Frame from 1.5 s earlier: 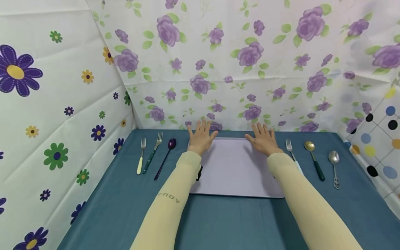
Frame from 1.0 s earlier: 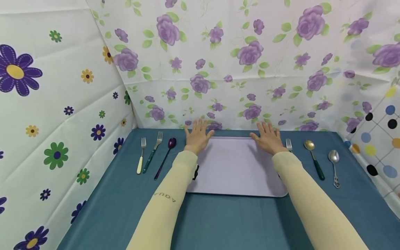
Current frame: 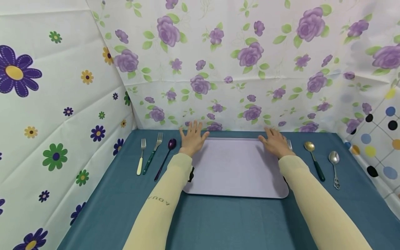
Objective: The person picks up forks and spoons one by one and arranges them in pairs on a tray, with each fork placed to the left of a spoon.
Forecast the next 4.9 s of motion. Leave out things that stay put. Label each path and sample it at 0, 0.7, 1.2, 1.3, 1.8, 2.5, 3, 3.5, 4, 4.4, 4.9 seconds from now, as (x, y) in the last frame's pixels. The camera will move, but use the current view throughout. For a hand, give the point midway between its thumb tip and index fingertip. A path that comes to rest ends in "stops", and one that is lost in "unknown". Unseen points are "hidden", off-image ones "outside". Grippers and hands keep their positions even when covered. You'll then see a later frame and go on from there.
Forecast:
left hand: (203, 127) (196, 129) (190, 130) (188, 130) (179, 131) (168, 135) (166, 138) (162, 141) (161, 143) (160, 144) (158, 146)
right hand: (259, 131) (267, 140) (266, 142) (267, 142) (269, 144) (270, 146) (270, 147) (270, 148) (271, 151) stops

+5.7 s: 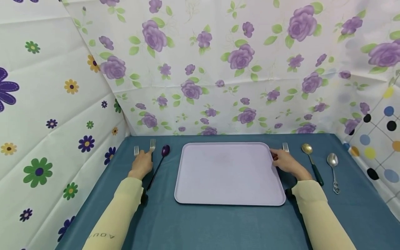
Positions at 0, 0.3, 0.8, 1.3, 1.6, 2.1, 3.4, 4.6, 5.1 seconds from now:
green-handled fork: (146, 160) (146, 160) (146, 161) (149, 159) (152, 158) (157, 158) (174, 157) (185, 162) (186, 166)
left hand: (150, 155) (151, 155) (151, 155) (154, 152) (156, 151) (161, 147) (177, 148) (187, 155) (189, 157)

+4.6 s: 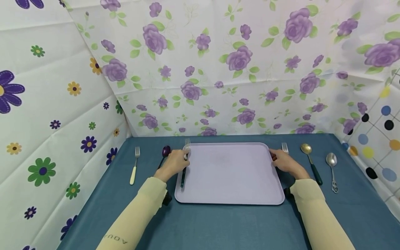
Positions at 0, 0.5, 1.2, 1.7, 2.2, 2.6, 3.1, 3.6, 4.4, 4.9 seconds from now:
green-handled fork: (185, 162) (187, 166) (189, 169) stops
left hand: (187, 155) (189, 157) (192, 160) (190, 167) (191, 166) (189, 157) (180, 154) (170, 154) (163, 158) (163, 159)

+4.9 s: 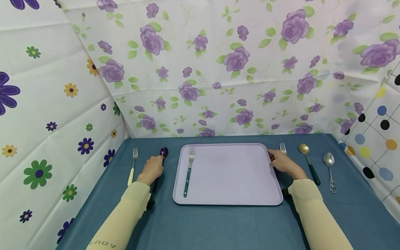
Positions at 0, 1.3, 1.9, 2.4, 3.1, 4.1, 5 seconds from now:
dark purple spoon: (157, 168) (168, 164) (175, 162) (184, 164) (191, 167) (196, 170) (197, 171)
left hand: (161, 161) (170, 154) (177, 153) (186, 153) (192, 155) (196, 159) (196, 163)

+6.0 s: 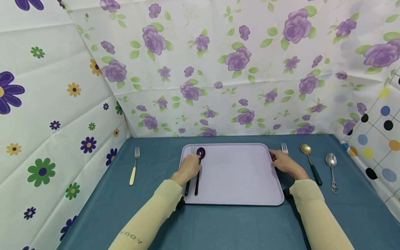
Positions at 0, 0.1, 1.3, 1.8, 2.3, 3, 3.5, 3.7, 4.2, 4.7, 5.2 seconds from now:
left hand: (197, 163) (197, 161) (179, 152) (176, 152) (162, 151) (145, 155) (138, 159) stops

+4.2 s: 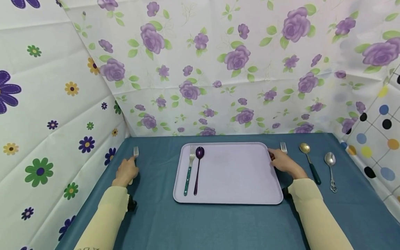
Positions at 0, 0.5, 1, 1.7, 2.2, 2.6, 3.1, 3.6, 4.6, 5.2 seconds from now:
cream-handled fork: (133, 166) (134, 166) (134, 165) (138, 162) (143, 160) (150, 159) (159, 156) (162, 155) (173, 155) (183, 157)
left hand: (135, 161) (136, 161) (135, 161) (139, 157) (145, 156) (152, 153) (159, 151) (163, 149) (175, 150) (184, 151)

